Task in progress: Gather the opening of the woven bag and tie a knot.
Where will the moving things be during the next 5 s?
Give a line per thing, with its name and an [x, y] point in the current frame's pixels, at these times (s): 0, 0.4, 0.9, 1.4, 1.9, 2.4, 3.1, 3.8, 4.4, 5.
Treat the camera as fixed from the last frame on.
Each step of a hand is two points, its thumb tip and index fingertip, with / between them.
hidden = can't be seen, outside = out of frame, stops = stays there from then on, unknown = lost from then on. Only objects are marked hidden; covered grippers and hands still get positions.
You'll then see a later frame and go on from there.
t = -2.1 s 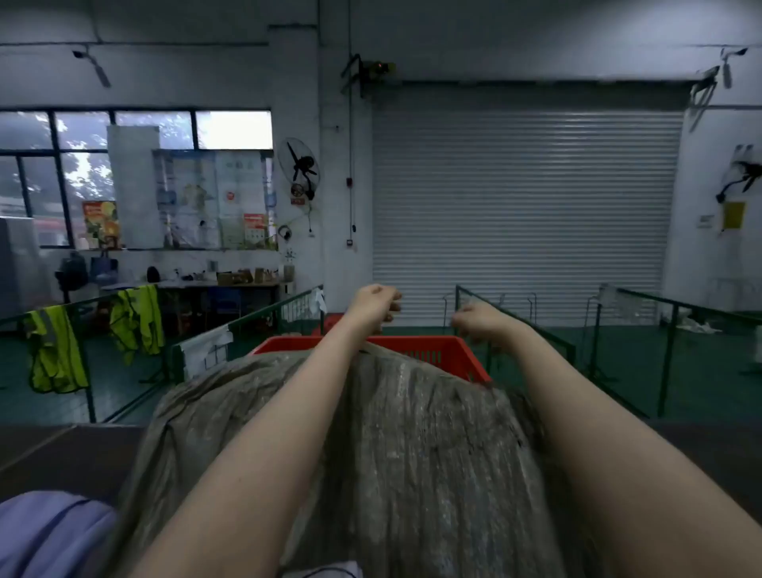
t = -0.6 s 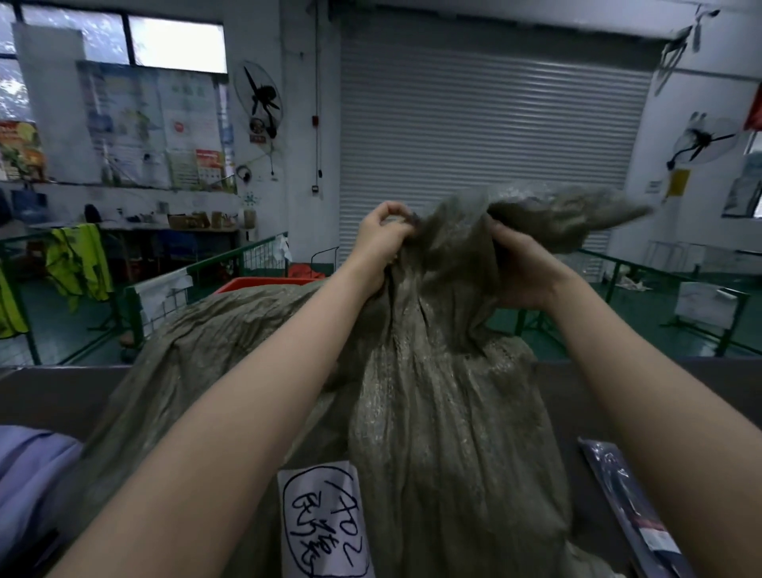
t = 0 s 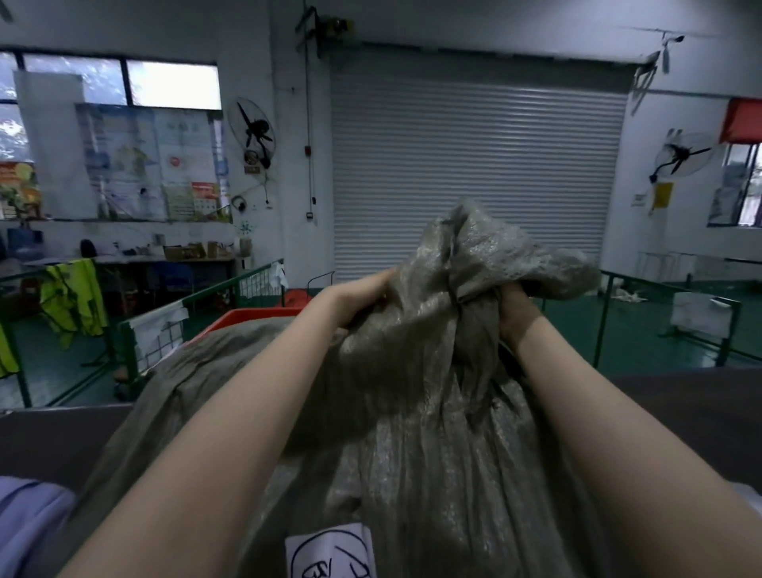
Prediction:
grey-green woven bag: [387, 423] [395, 412] [427, 375] [418, 375] [427, 384] [435, 392] [412, 393] [402, 418] [392, 415] [374, 442]
left hand: [410, 262]/[411, 297] [400, 244]/[399, 245] [448, 198]/[453, 189] [445, 201]/[433, 202] [423, 221]/[416, 225] [497, 221]/[512, 212] [406, 254]/[404, 266] [437, 242]/[428, 222] [398, 299]/[390, 283] [370, 279]/[362, 291]
right hand: [475, 256]/[451, 263] [472, 294]/[461, 307] [559, 201]/[512, 204] [479, 264]/[468, 261] [483, 278]/[474, 278] [437, 265]/[424, 266] [452, 276]/[434, 270] [434, 274]/[422, 270] [368, 224]/[354, 226] [355, 345]/[357, 355]

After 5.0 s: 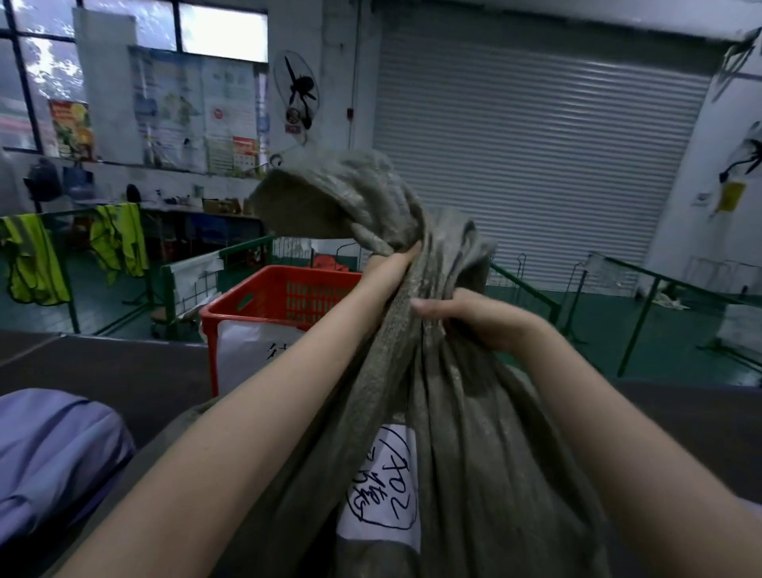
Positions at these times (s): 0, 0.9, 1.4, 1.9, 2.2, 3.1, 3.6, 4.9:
grey-green woven bag: [411, 411] [385, 465] [365, 492] [391, 477] [336, 469] [342, 534] [377, 541] outside
left hand: [422, 247]/[409, 259] [430, 332]/[419, 327] [424, 330]/[395, 332] [478, 318]/[448, 312] [526, 402]/[483, 371] [505, 560]/[513, 546] outside/[507, 511] outside/[676, 554]
right hand: [403, 312]/[402, 323] [381, 297]/[375, 313] [486, 402]/[484, 413] [515, 430]/[505, 451] [496, 545]/[485, 566] [527, 497]/[502, 498] [619, 516]/[593, 496] outside

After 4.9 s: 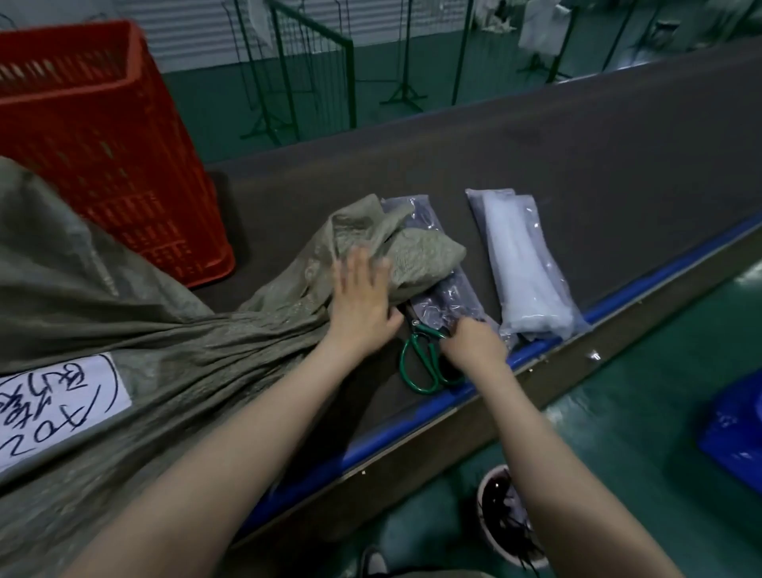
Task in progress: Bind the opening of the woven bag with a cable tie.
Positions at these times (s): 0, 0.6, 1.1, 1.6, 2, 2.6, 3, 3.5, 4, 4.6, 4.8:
grey-green woven bag: [131, 369] [141, 375] [141, 375] [141, 375] [141, 375] outside [6, 388] outside outside outside outside
black cable tie: hidden hidden hidden [454, 366] [414, 366] [373, 406] [387, 435] [326, 452] [269, 428] [274, 398] [272, 388]
green-handled scissors: [423, 346] [399, 324] [409, 326] [396, 330] stops
left hand: [394, 312]/[382, 260] [373, 356]/[382, 328] [408, 355]/[409, 329] [454, 337]/[464, 354] [404, 360]/[413, 382] [312, 340]/[325, 281] [273, 365]/[265, 280] [243, 323]/[237, 312] [240, 336]/[243, 331] [253, 317]/[248, 322] [227, 301]/[232, 306]
right hand: [448, 338]/[457, 333] [441, 329]/[437, 331] [469, 331]/[471, 337] [442, 393]/[447, 399] [438, 352]/[431, 331] [345, 390]/[349, 414] [379, 441]/[377, 450] [298, 418]/[292, 447] [241, 354]/[227, 352] [249, 361]/[236, 369] [264, 379]/[256, 378]

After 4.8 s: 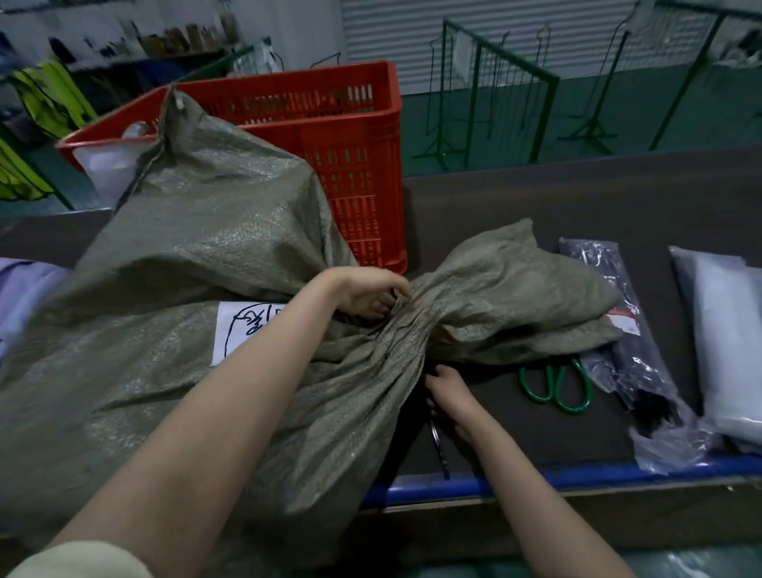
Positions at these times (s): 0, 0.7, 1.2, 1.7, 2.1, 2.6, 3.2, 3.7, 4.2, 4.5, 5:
grey-green woven bag: [232, 316] [236, 331] stops
black cable tie: [426, 387] [437, 341] [423, 347] [422, 351] [425, 351] [431, 353] [432, 356] [426, 348] [418, 346] [419, 344] [420, 351]
left hand: [416, 299]/[412, 304] [437, 333]/[428, 345] [433, 336]/[420, 340] [434, 342]/[420, 344] [432, 345]/[434, 344] [447, 349]/[438, 349] [428, 345]/[434, 348] [420, 330]/[427, 335] [414, 355]/[420, 344] [413, 339]/[420, 329] [410, 340]/[416, 330]
right hand: [418, 377]/[412, 374] [423, 347]/[415, 341] [425, 352]/[424, 349] [420, 354]/[418, 351] [419, 349]/[427, 355] [439, 349]/[430, 361] [437, 356]/[437, 375] [445, 353]/[447, 378] [414, 347]/[419, 363] [421, 344]/[426, 362] [433, 357]/[439, 378]

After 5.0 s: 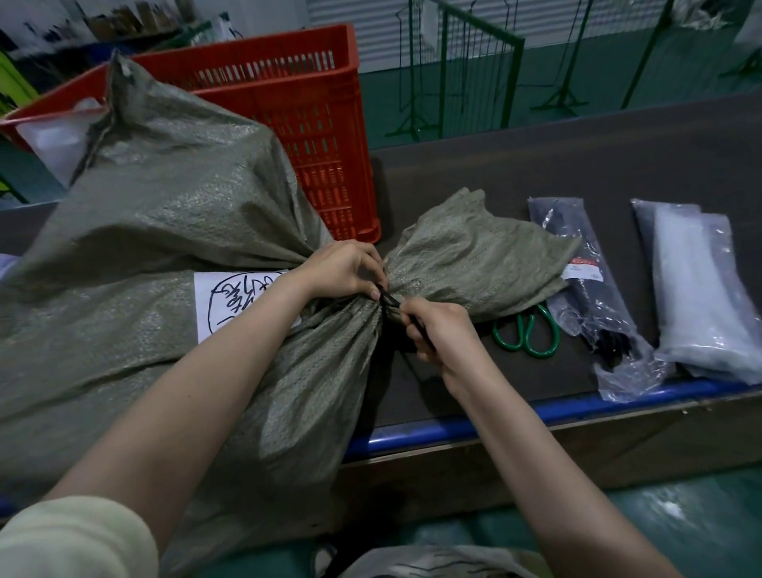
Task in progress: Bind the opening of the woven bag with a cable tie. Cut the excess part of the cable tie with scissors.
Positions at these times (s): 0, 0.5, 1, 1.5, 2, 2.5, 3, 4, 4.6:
grey-green woven bag: [202, 298] [202, 298] [202, 298] [211, 294] [222, 288] [235, 283] [198, 297] stops
black cable tie: [389, 304] [380, 303] [386, 308] [397, 319] [425, 343] [425, 277] [366, 280] [373, 279] [372, 279]
green-handled scissors: [526, 327] [526, 327] [526, 327] [526, 327] [515, 329] [500, 332] [462, 284] [417, 286] [413, 292]
left hand: [381, 297]/[387, 288] [377, 303]/[385, 293] [378, 302]/[385, 290] [397, 315]/[419, 293] [429, 339]/[454, 319] [442, 284]/[448, 258] [378, 266]/[354, 275] [384, 262]/[371, 271] [379, 257]/[372, 267]
right hand: [400, 305]/[405, 322] [373, 297]/[379, 310] [383, 308]/[392, 315] [480, 317]/[489, 320] [509, 344]/[531, 341] [501, 363]/[491, 363] [455, 307]/[471, 299] [401, 307]/[431, 279] [398, 316]/[432, 287]

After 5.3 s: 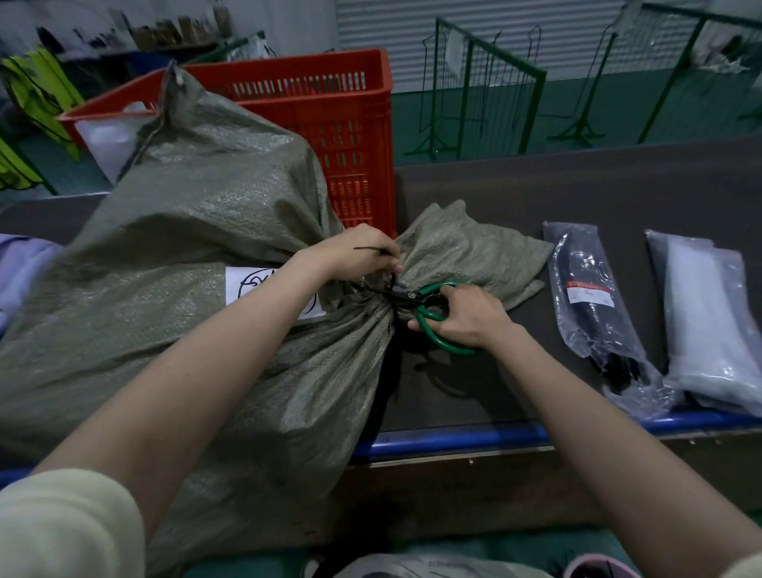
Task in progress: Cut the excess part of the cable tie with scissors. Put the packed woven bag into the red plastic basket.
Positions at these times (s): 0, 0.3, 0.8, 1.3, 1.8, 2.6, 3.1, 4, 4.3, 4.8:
grey-green woven bag: [226, 292] [226, 292] [226, 292] [226, 292] [226, 292] [207, 291] [210, 229] [189, 220] [170, 191] [149, 159]
black cable tie: [392, 288] [392, 290] [391, 298] [391, 298] [391, 298] [344, 234] [185, 67] [226, 50] outside outside
green-handled scissors: [426, 305] [426, 311] [508, 320] [548, 354] [555, 352] [555, 352] hidden hidden hidden hidden
black cable tie offcut: hidden hidden [449, 226] [517, 323] [525, 319] [525, 319] hidden hidden hidden hidden
left hand: [402, 269]/[392, 278] [404, 266]/[391, 275] [447, 268]/[431, 268] [495, 354]/[501, 345] [482, 277]/[490, 286] [325, 189]/[306, 201] [122, 8]/[130, 66] [161, 76]/[179, 85] outside/[160, 4] outside
right hand: [405, 321]/[439, 306] [407, 320]/[451, 313] [503, 326]/[524, 343] [540, 367]/[561, 373] [500, 330]/[498, 328] [335, 276]/[349, 261] [236, 93]/[246, 105] [287, 48]/[313, 37] [262, 10]/outside [300, 24]/[294, 18]

